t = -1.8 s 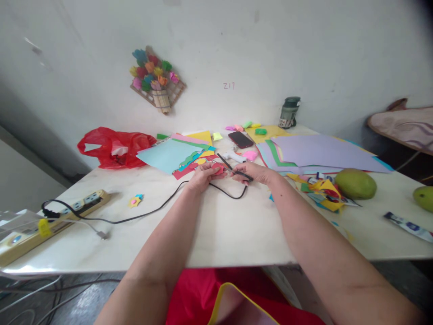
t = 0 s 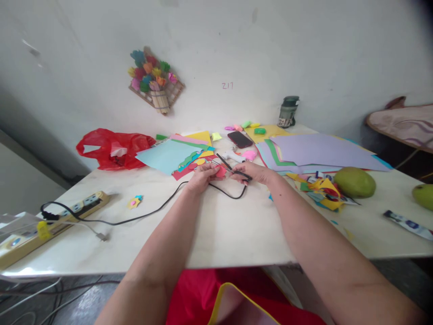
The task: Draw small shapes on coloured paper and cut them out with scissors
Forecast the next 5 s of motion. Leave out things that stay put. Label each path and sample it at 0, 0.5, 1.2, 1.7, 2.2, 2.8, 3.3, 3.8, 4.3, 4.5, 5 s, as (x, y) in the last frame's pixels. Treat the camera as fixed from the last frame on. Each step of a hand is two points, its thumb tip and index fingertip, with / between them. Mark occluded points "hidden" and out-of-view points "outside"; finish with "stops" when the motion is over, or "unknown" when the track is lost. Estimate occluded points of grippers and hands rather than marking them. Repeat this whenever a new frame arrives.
black corded craft tool with thin metal tip: (238, 173) (238, 173) (238, 174) (238, 174) (238, 174) (238, 174) (238, 172) (236, 161) (231, 165) (232, 165) (238, 160)
right hand: (229, 179)/(231, 178) (230, 178)/(231, 178) (230, 178)/(231, 178) (230, 177)/(230, 178) (229, 179)/(231, 178) (229, 179)/(233, 179) (229, 178)/(235, 179) (229, 173)/(233, 165) (227, 174)/(226, 166) (226, 174)/(226, 165) (227, 166)/(232, 160)

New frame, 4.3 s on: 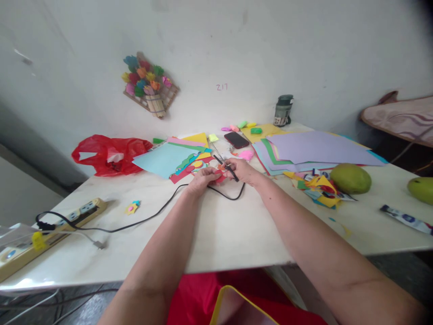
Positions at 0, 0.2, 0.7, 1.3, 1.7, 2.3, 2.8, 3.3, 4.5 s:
black corded craft tool with thin metal tip: (228, 166) (229, 166) (235, 161) (230, 164) (231, 164) (234, 172) stops
right hand: (224, 176)/(223, 168) (223, 175)/(223, 167) (223, 167)/(229, 161) (223, 172)/(224, 162) (222, 171)/(226, 164) (222, 177)/(229, 178) stops

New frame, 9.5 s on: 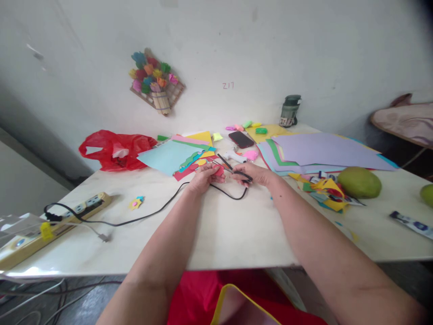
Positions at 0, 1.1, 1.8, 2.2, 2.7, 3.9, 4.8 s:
black corded craft tool with thin metal tip: (239, 173) (239, 173) (239, 173) (239, 173) (239, 173) (233, 165) (234, 163)
left hand: (220, 167)/(218, 172) (221, 169)/(219, 172) (222, 168)/(219, 172) (221, 168)/(219, 172) (222, 169)/(219, 171) (228, 177)/(222, 178) (225, 171)/(222, 172)
right hand: (229, 179)/(234, 179) (229, 178)/(234, 179) (229, 179)/(233, 179) (228, 178)/(234, 178) (228, 179)/(234, 179) (227, 172)/(227, 162) (226, 168)/(229, 159)

